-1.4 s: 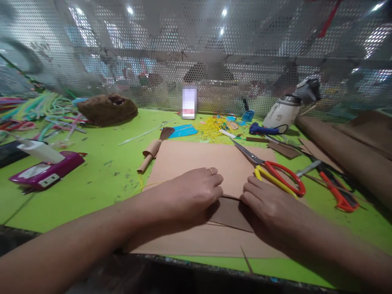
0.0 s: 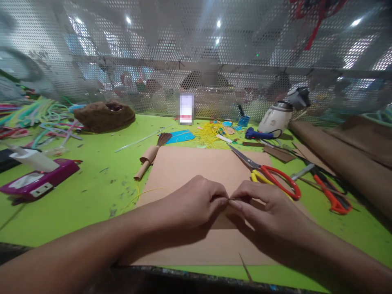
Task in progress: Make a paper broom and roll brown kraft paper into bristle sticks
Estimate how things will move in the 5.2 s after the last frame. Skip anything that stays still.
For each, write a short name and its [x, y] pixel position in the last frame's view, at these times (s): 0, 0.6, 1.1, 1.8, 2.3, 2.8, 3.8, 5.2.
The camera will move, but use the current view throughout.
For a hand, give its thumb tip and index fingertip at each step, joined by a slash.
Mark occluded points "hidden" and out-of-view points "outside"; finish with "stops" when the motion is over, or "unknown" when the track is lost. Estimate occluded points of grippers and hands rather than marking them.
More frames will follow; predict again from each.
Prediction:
small folded brown kraft paper piece: [227, 216] [228, 222] [229, 224] [236, 214] [233, 218] [232, 212] [231, 211] [234, 212]
left hand: [230, 201]/[223, 218] [229, 205]/[219, 220] [227, 211]/[222, 220] [235, 209]/[225, 212] [233, 205]/[218, 221] [226, 195]/[219, 201] [227, 197]/[219, 202] [222, 199]/[226, 198]
right hand: [236, 207]/[236, 212] [235, 208]/[237, 218] [236, 208]/[236, 220] [238, 204]/[238, 210] [238, 205]/[237, 215] [237, 206]/[239, 208] [231, 197]/[237, 206] [245, 196]/[234, 184]

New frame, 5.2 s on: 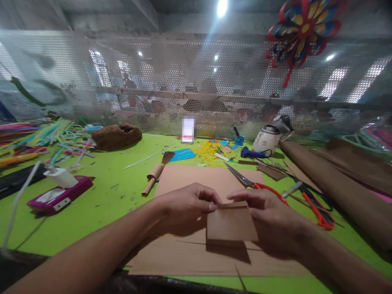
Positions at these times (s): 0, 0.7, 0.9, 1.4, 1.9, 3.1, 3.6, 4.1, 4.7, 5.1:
small folded brown kraft paper piece: [231, 223] [234, 236] [230, 230] [225, 221] [224, 229] [225, 229] [223, 227] stops
left hand: [220, 211]/[224, 211] [229, 210]/[227, 216] [224, 209]/[223, 217] [219, 203]/[217, 211] [221, 212]/[224, 216] [219, 214]/[221, 219] [214, 210]/[213, 219] [212, 212]/[208, 221] [209, 213]/[206, 222] [207, 215]/[206, 221]
right hand: [239, 209]/[231, 199] [229, 218]/[231, 227] [228, 215]/[228, 220] [230, 208]/[232, 219] [226, 214]/[222, 217] [230, 214]/[230, 222] [233, 222]/[233, 226] [240, 220]/[239, 227] [241, 223]/[241, 231] [238, 226]/[240, 234]

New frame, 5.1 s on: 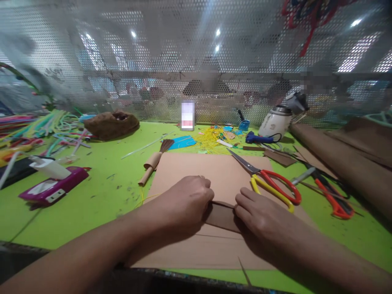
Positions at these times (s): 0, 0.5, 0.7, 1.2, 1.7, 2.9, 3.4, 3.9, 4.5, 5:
left hand: [207, 206]/[206, 212] [209, 212]/[208, 213] [211, 211]/[210, 212] [218, 202]/[210, 215] [223, 205]/[210, 218] [216, 216]/[217, 223] [211, 217]/[212, 221] [216, 214]/[213, 214] [209, 207]/[211, 209] [223, 206]/[217, 212]
right hand: [240, 216]/[242, 225] [241, 217]/[243, 225] [241, 217]/[244, 224] [242, 218]/[240, 227] [242, 210]/[230, 207] [231, 220]/[235, 221] [232, 215]/[236, 225] [234, 206]/[242, 220] [237, 204]/[247, 219] [232, 206]/[239, 219]

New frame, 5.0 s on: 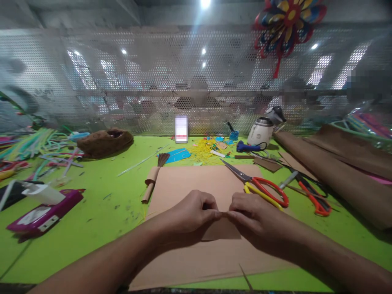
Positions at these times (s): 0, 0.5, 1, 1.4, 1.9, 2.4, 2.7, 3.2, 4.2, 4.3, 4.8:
small folded brown kraft paper piece: [222, 227] [223, 226] [225, 225] [235, 239] [233, 224] [224, 224] [223, 222] [222, 222] [221, 220] stops
left hand: [222, 215]/[217, 222] [217, 216]/[215, 223] [210, 214]/[212, 217] [224, 227]/[225, 224] [222, 209]/[228, 209] [219, 208]/[218, 215] [220, 209]/[217, 215] [218, 208]/[216, 215] [213, 210]/[211, 218] [213, 211]/[211, 218] [212, 211]/[214, 215]
right hand: [230, 214]/[238, 227] [234, 213]/[236, 223] [236, 214]/[240, 218] [237, 228]/[232, 223] [231, 210]/[231, 223] [228, 210]/[229, 220] [227, 210]/[226, 220] [229, 211]/[228, 217] [235, 215]/[238, 223] stops

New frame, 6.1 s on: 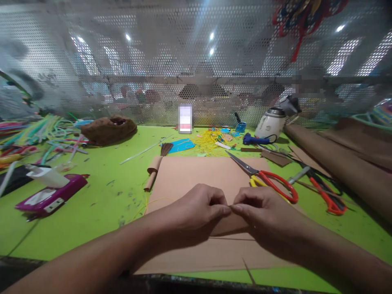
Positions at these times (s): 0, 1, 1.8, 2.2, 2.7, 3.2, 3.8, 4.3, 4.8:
small folded brown kraft paper piece: [230, 222] [233, 218] [236, 214] [236, 199] [244, 223] [234, 219] [230, 217] [229, 220] [228, 215]
left hand: [228, 210]/[223, 220] [232, 212]/[223, 230] [225, 207]/[223, 220] [224, 192]/[218, 200] [241, 216]/[242, 222] [233, 202]/[233, 202] [220, 204]/[222, 208] [225, 206]/[224, 214] [220, 209]/[215, 214]
right hand: [233, 209]/[238, 218] [237, 207]/[238, 218] [243, 203]/[257, 211] [252, 181]/[249, 189] [251, 217]/[247, 217] [241, 206]/[242, 211] [236, 206]/[235, 213] [234, 208]/[233, 215] [240, 208]/[239, 216]

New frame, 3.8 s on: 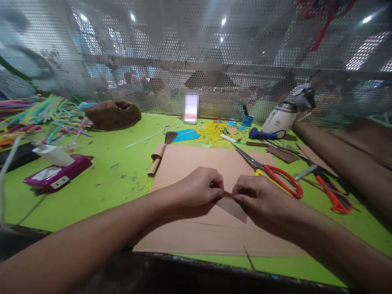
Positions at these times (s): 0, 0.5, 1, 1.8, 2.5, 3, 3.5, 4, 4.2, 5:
small folded brown kraft paper piece: [232, 206] [231, 209] [230, 204] [228, 205] [228, 203] [231, 209] [236, 205] [235, 206] [236, 206] [241, 190]
left hand: [223, 193]/[225, 197] [228, 196]/[226, 203] [222, 198]/[217, 202] [217, 195]/[213, 201] [231, 194]/[223, 207] [232, 201]/[231, 210] [229, 203]/[226, 207] [227, 201]/[225, 207] [229, 201]/[235, 210] [231, 189]/[224, 196]
right hand: [238, 196]/[237, 203] [236, 198]/[235, 204] [242, 199]/[241, 206] [245, 211]/[246, 218] [245, 210]/[248, 223] [238, 202]/[239, 212] [244, 202]/[250, 211] [244, 201]/[244, 211] [242, 203]/[242, 212] [261, 175]/[264, 185]

